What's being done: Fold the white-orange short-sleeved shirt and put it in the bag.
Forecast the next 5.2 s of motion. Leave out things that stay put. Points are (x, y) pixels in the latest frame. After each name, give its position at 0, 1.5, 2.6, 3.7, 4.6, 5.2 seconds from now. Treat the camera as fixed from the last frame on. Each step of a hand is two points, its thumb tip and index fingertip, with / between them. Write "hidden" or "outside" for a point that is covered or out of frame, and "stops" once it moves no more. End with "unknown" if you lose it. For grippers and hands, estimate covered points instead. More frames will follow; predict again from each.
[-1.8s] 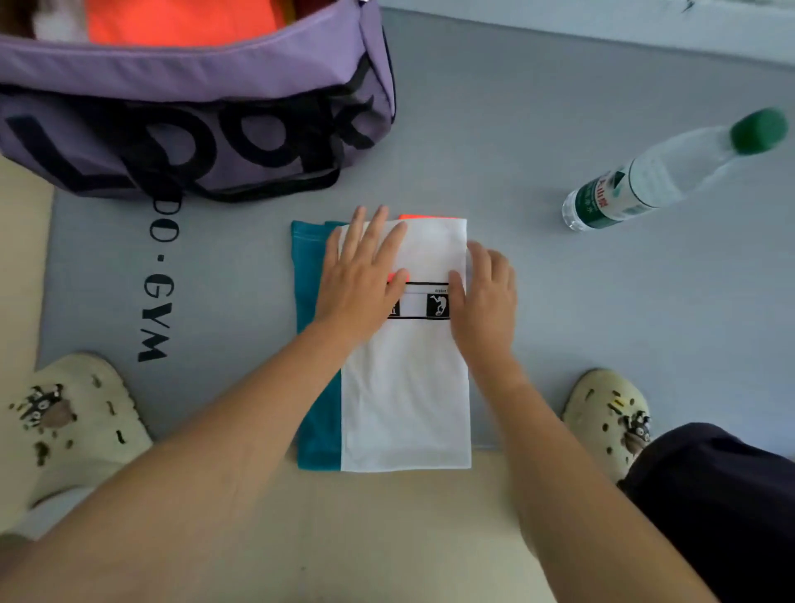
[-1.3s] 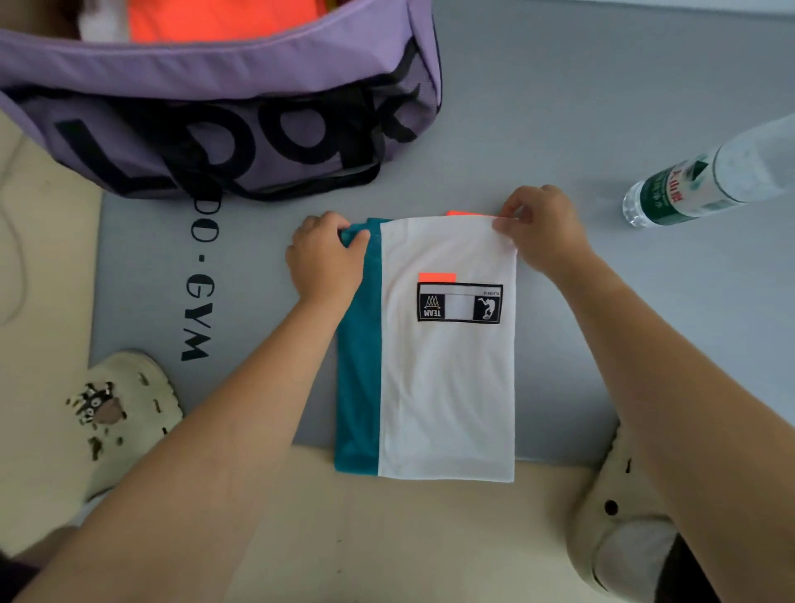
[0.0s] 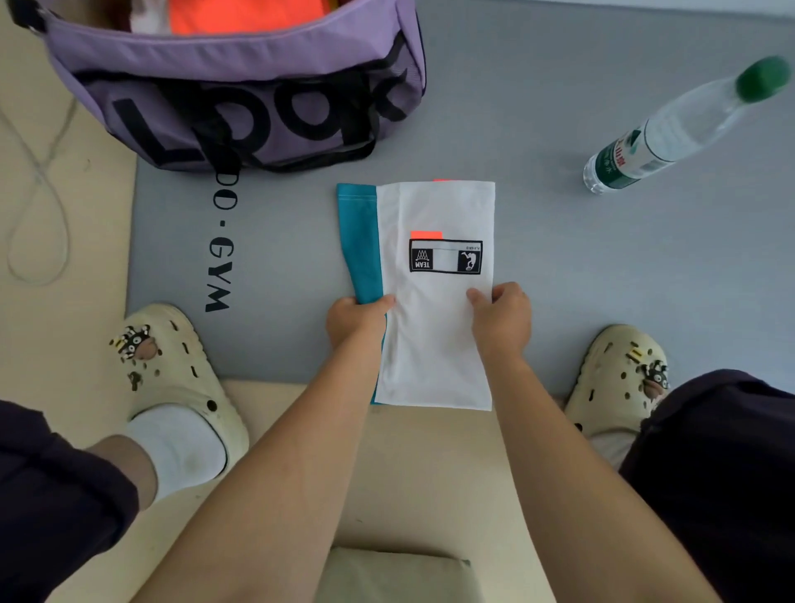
white shirt with teal and orange trim: (425, 295) (417, 293) (411, 274) (419, 271) (417, 272) (419, 280)
left hand: (393, 293)/(379, 308) (373, 286)/(375, 277) (368, 269)/(365, 258) (369, 234)/(352, 220) (384, 312)/(392, 329) (397, 321)/(392, 343)
right hand: (476, 288)/(490, 298) (473, 294)/(480, 301) (483, 279)/(480, 256) (474, 224)/(491, 216) (423, 320)/(415, 337) (457, 309)/(479, 332)

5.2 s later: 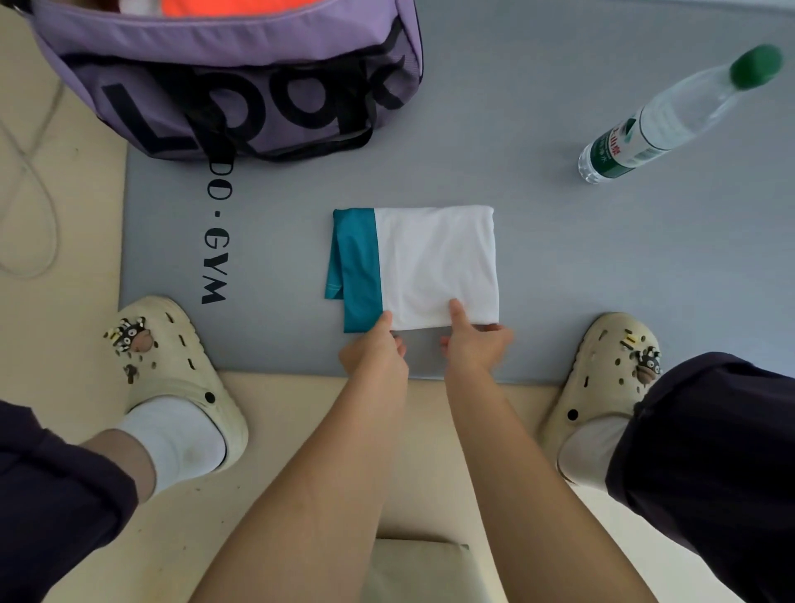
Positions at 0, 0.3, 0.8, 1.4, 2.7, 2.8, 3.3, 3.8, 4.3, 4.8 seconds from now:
white shirt with teal and orange trim: (416, 269) (415, 266) (407, 252) (410, 262) (410, 257) (409, 258) (412, 272) outside outside outside
left hand: (394, 311)/(390, 332) (391, 304)/(393, 321) (358, 251)/(354, 243) (376, 298)/(372, 324) (370, 239)/(345, 196) (368, 238)/(330, 206) (392, 254)/(377, 263) outside outside (167, 0)/(133, 28)
right hand: (455, 298)/(476, 320) (474, 299)/(486, 319) (470, 265)/(467, 261) (463, 289)/(481, 304) (439, 249)/(475, 217) (453, 253)/(497, 235) (447, 263)/(456, 281) outside outside outside/(338, 7)

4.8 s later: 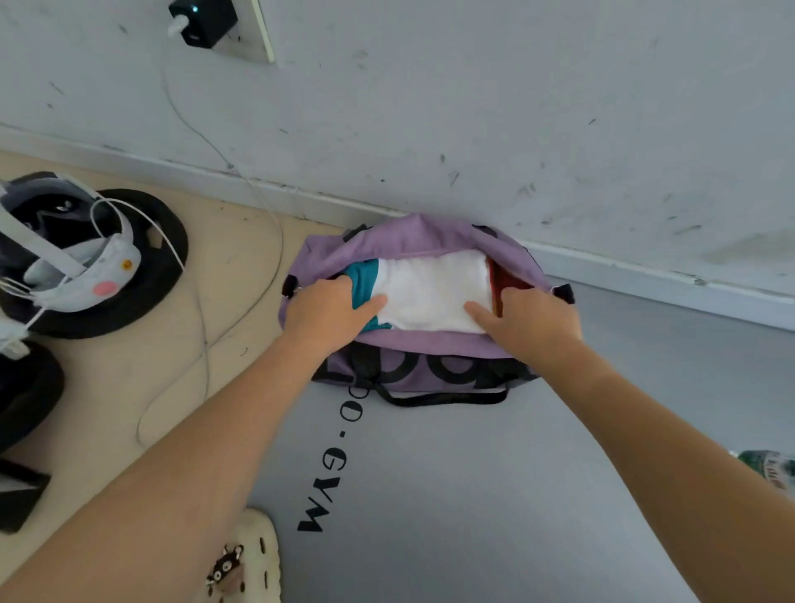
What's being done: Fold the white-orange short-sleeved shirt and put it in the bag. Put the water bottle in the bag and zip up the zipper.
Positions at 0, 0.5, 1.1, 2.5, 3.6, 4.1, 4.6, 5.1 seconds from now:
white shirt with teal and orange trim: (420, 293) (585, 556) stops
purple duffel bag: (422, 333) (434, 308) (586, 534) (572, 548) (572, 548) (575, 552) (580, 558) (570, 543)
clear water bottle with green cap: (770, 470) (770, 470) (770, 470) outside (615, 577) (684, 544) (645, 501) (643, 487)
left hand: (381, 293)/(348, 303) (357, 259)/(320, 254) (486, 456)/(429, 409) outside outside (534, 544)/(520, 545) (556, 576)/outside outside
right hand: (476, 297)/(510, 318) (526, 249)/(557, 249) (730, 502)/(759, 478) outside outside outside/(669, 551) (667, 559)/(630, 513) (643, 544)/(638, 495)

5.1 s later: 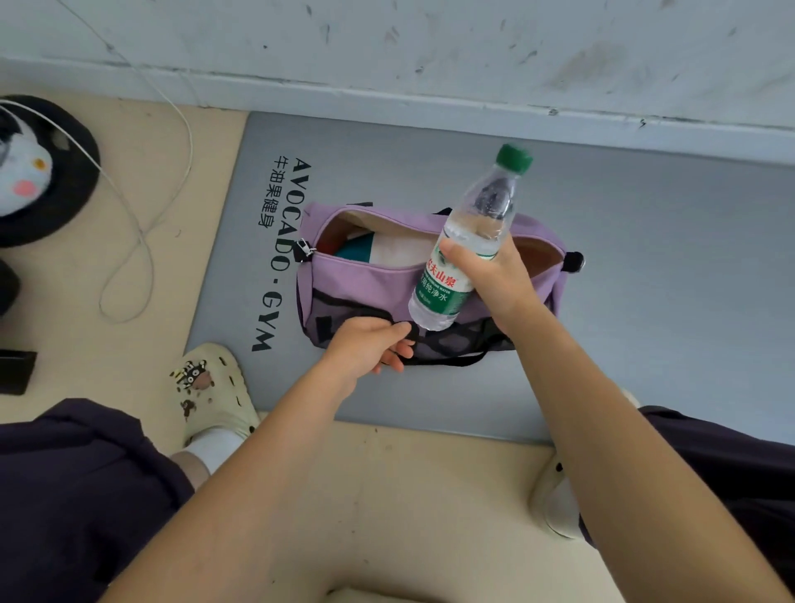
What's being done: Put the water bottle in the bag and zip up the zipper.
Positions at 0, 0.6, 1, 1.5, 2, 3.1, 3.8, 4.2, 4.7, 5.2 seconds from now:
purple duffel bag: (422, 286) (420, 289) (421, 283) (419, 287) (415, 292) (399, 284) (390, 286) (395, 282) (413, 284) (427, 286)
clear water bottle with green cap: (468, 241) (441, 282) (429, 326) (432, 337) (423, 343) stops
left hand: (405, 327)/(408, 346) (386, 285)/(372, 295) (393, 295)/(386, 306) (390, 300)/(387, 307) (340, 261)/(331, 260) (314, 262)/(321, 257) (304, 259)/(301, 247) (295, 242)/(298, 231) (398, 266)/(387, 278) (401, 266)/(382, 276)
right hand: (440, 249)/(450, 232) (413, 308)/(425, 275) (407, 339)/(435, 300) (414, 342)/(436, 308) (375, 298)/(399, 270) (329, 272)/(335, 273) (331, 259)/(327, 263) (426, 268)/(437, 276) (449, 260)/(460, 274) (577, 266)/(585, 274)

